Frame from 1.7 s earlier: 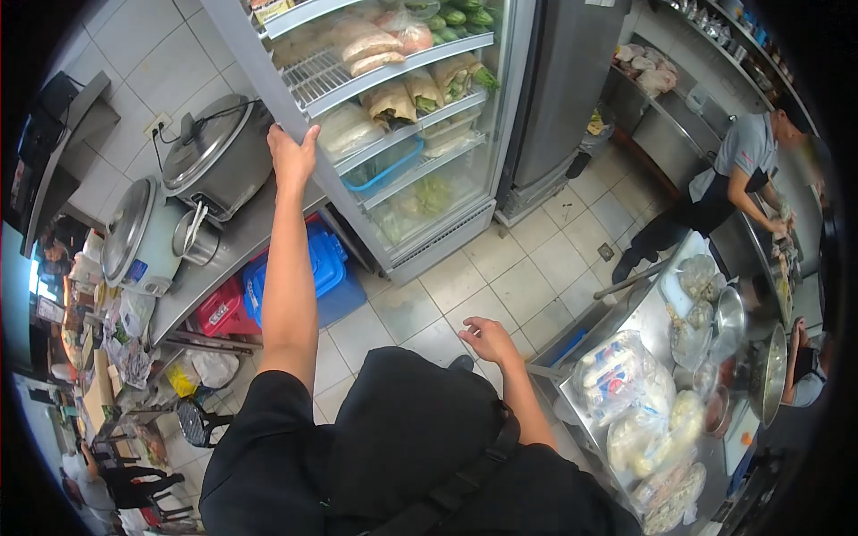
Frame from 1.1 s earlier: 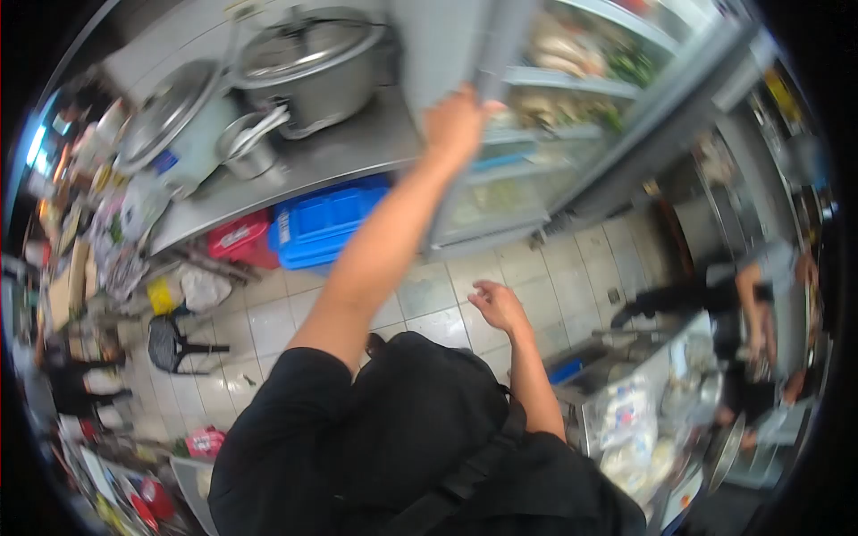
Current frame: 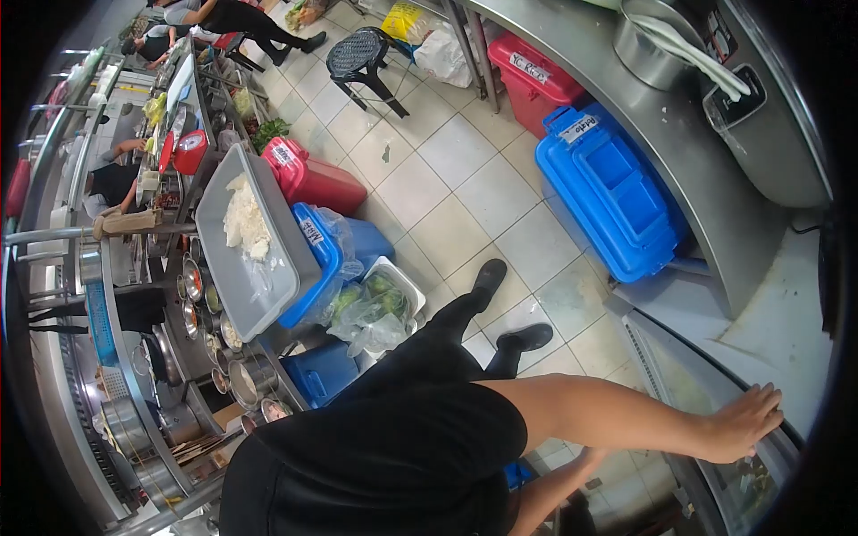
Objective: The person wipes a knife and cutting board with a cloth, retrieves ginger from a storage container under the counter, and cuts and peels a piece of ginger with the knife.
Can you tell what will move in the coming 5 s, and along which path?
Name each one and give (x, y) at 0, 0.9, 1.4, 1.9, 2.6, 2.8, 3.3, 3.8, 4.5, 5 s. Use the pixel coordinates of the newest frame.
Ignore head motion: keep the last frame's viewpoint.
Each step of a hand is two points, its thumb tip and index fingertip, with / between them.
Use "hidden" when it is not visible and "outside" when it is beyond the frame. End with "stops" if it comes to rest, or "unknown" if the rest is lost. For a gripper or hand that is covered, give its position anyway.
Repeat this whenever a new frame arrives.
glass refrigerator door: (717, 442) (689, 459) stops
left hand: (747, 455)/(774, 412) (400, 244)/(393, 248) (330, 150)/(335, 156) (277, 106)/(281, 112) (248, 79)/(253, 82) (262, 88)/(266, 91) (218, 50)/(219, 54) (184, 92)/(179, 96) (188, 81)/(183, 87) (191, 89)/(184, 96)
right hand: (592, 427)/(604, 423) (596, 300)/(617, 296) (465, 184)/(477, 186) (354, 66)/(364, 66) (295, 44)/(304, 46) (295, 44)/(304, 43) (249, 24)/(257, 21) (210, 59)/(215, 59) (214, 59)/(219, 59) (253, 38)/(258, 36)

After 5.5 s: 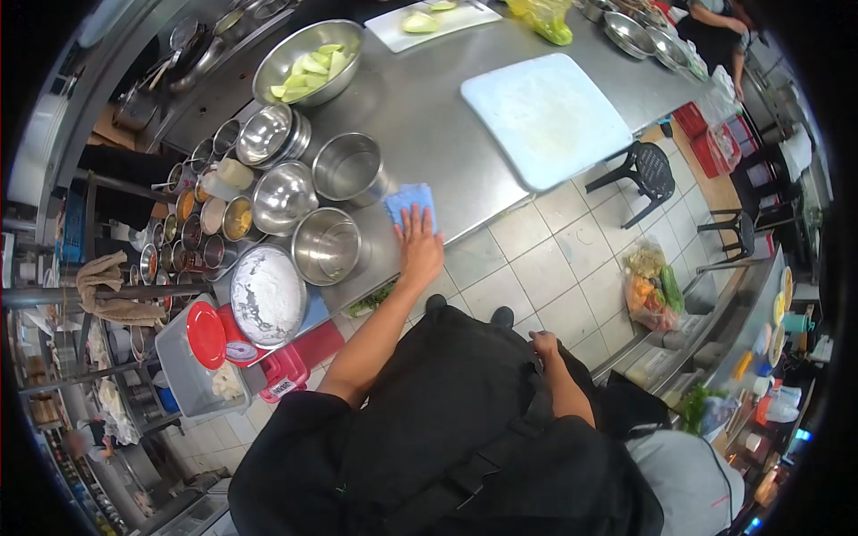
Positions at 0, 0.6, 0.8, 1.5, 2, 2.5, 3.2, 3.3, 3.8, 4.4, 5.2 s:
blue cloth: (410, 206) (402, 218) (402, 218) (398, 202) (436, 221) (452, 217) (435, 205) (431, 203) (424, 200) stops
left hand: (441, 236)/(424, 210) (278, 155)/(276, 154) (304, 193)/(294, 193) (428, 184)/(414, 183) (691, 298)/(695, 287) (734, 408)/(737, 393) (526, 283)/(525, 266) (508, 274)/(506, 258) (483, 276)/(482, 263) (509, 269)/(510, 257) (538, 265)/(535, 254)
right hand: (529, 331)/(531, 335) (512, 283)/(515, 287) (509, 279)/(518, 282) (419, 235)/(402, 224) (440, 226)/(430, 214) (455, 222)/(446, 207) (432, 208)/(426, 198) (428, 207)/(423, 196) (420, 207)/(415, 194) stops

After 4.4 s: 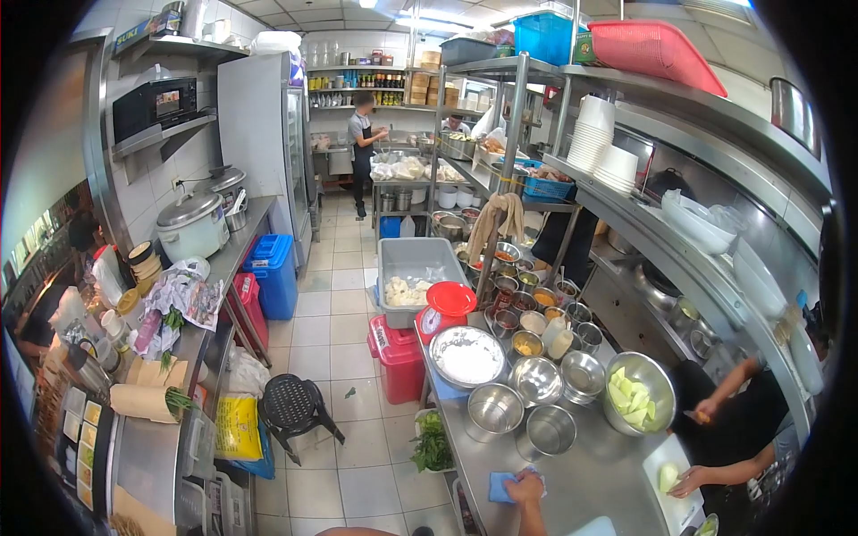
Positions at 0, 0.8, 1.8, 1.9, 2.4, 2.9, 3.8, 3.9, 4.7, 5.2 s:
blue cloth: (512, 486) (512, 486) (512, 485) (512, 485) (511, 485) (512, 486) (511, 485) (513, 486) (518, 473) outside
left hand: (501, 480)/(504, 484) (500, 494)/(502, 497) (498, 510)/(501, 515) (497, 509)/(499, 514) (500, 511)/(503, 517) (507, 511)/(508, 516) outside outside (490, 492)/(490, 484) (362, 443)/(367, 436)
right hand: (507, 483)/(518, 480) (507, 482)/(518, 479) (506, 482)/(517, 480) (506, 482)/(518, 481) (507, 482)/(519, 480) (506, 482)/(518, 479) (506, 481)/(518, 479) (507, 482)/(518, 479) (500, 488)/(517, 475) outside

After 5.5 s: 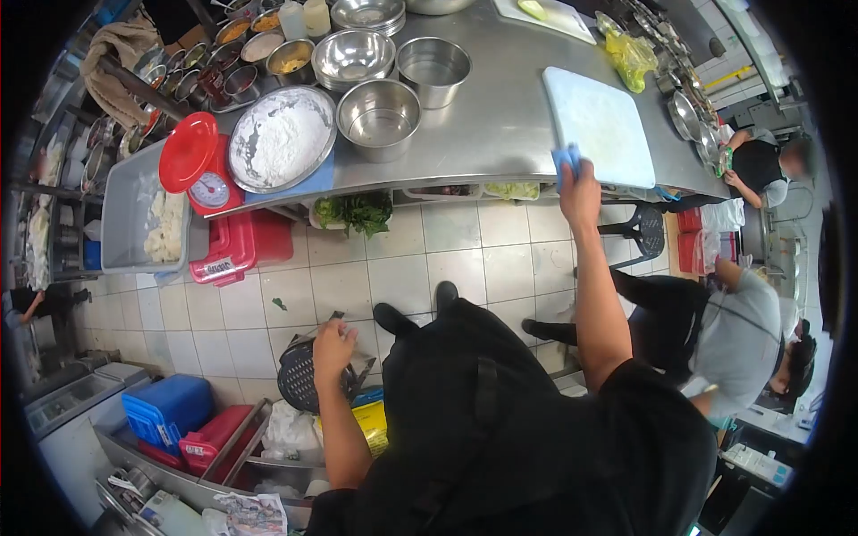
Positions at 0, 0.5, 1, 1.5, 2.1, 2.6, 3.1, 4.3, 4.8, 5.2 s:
blue cloth: (567, 163) (487, 137) (464, 136) hidden hidden hidden hidden hidden hidden hidden
bunch of ginger roots: hidden hidden hidden hidden hidden (449, 184) (451, 170) (481, 210) (455, 199) (451, 199)
left hand: (354, 333)/(344, 326) (443, 322)/(433, 317) (437, 284)/(431, 280) (414, 258)/(409, 252) (415, 265)/(411, 258) (426, 241)/(425, 238) (448, 180)/(444, 170) (462, 169)/(450, 166) (443, 190)/(448, 188) (446, 209)/(446, 201)
right hand: (565, 162)/(575, 162) (485, 154)/(490, 140) (471, 155)/(473, 138) (453, 205)/(452, 203) (435, 207)/(437, 198) (441, 223)/(440, 223) (442, 226)/(445, 221) (483, 208)/(491, 208) (473, 200)/(473, 201) (469, 200)/(459, 195)

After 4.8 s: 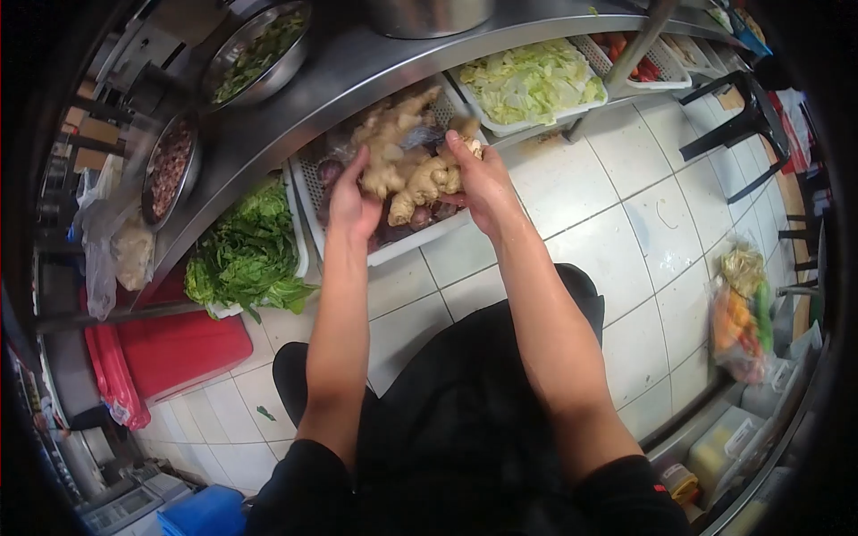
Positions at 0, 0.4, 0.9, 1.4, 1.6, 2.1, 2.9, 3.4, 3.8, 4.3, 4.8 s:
white plastic basket of red onions: (395, 174) (395, 174) (375, 185) (383, 181) (382, 180) (384, 182) (401, 179) (400, 175) (399, 174) (398, 173) (408, 174)
bunch of ginger roots: (413, 158) (393, 161) (439, 169) hidden hidden hidden hidden hidden hidden hidden hidden
clear plastic bag of garlic: (348, 149) (348, 149) (348, 149) (348, 149) (348, 149) (348, 149) (399, 131) (382, 139) (401, 132) (386, 129) (386, 138)
left hand: (362, 147)/(381, 139) (375, 189)/(379, 170) (372, 220)/(356, 208) (377, 232)/(360, 218) (376, 233)/(359, 219) (375, 233)/(359, 220) (371, 133)/(360, 137) (344, 176)/(348, 178) (397, 135)/(390, 108) (385, 163)/(381, 162) (329, 99)/(318, 91)
right hand: (448, 135)/(461, 146) (424, 133)/(409, 140) (458, 162)/(458, 150) unknown

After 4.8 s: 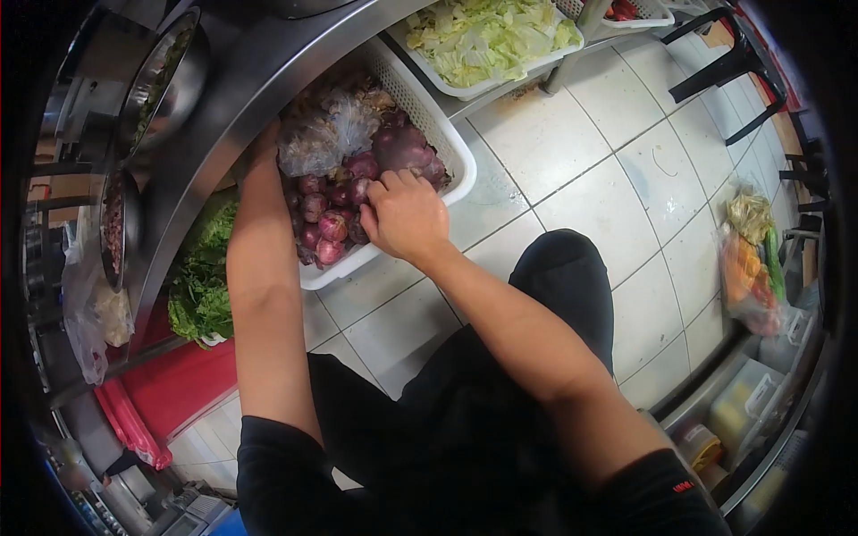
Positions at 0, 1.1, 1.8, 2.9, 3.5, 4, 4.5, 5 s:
white plastic basket of red onions: (365, 163) (348, 178) (362, 176) (345, 177) (330, 189) (327, 188) (321, 186) (333, 177)
large knobby ginger root: hidden (377, 135) (397, 117) (388, 104) (387, 110) (372, 132) (374, 135) (393, 113)
small ginger piece: hidden hidden hidden (304, 146) (282, 172) (311, 214) (321, 235) (421, 260)
clear plastic bag of garlic: (328, 131) (296, 137) (291, 147) stops
left hand: (272, 98)/(260, 92) (326, 155)/(294, 131) (276, 120)/(248, 110) (261, 131)/(266, 116) (244, 165)/(259, 146) (269, 185)/(287, 178) (285, 182)/(297, 188) (404, 208)/(409, 210)
right hand: (367, 208)/(379, 199) (401, 124)/(417, 129) (420, 101)/(437, 108) (415, 102)/(427, 97) (443, 99)/(410, 96) (437, 101)/(410, 103) (424, 105)/(413, 111) (452, 89)/(441, 90)

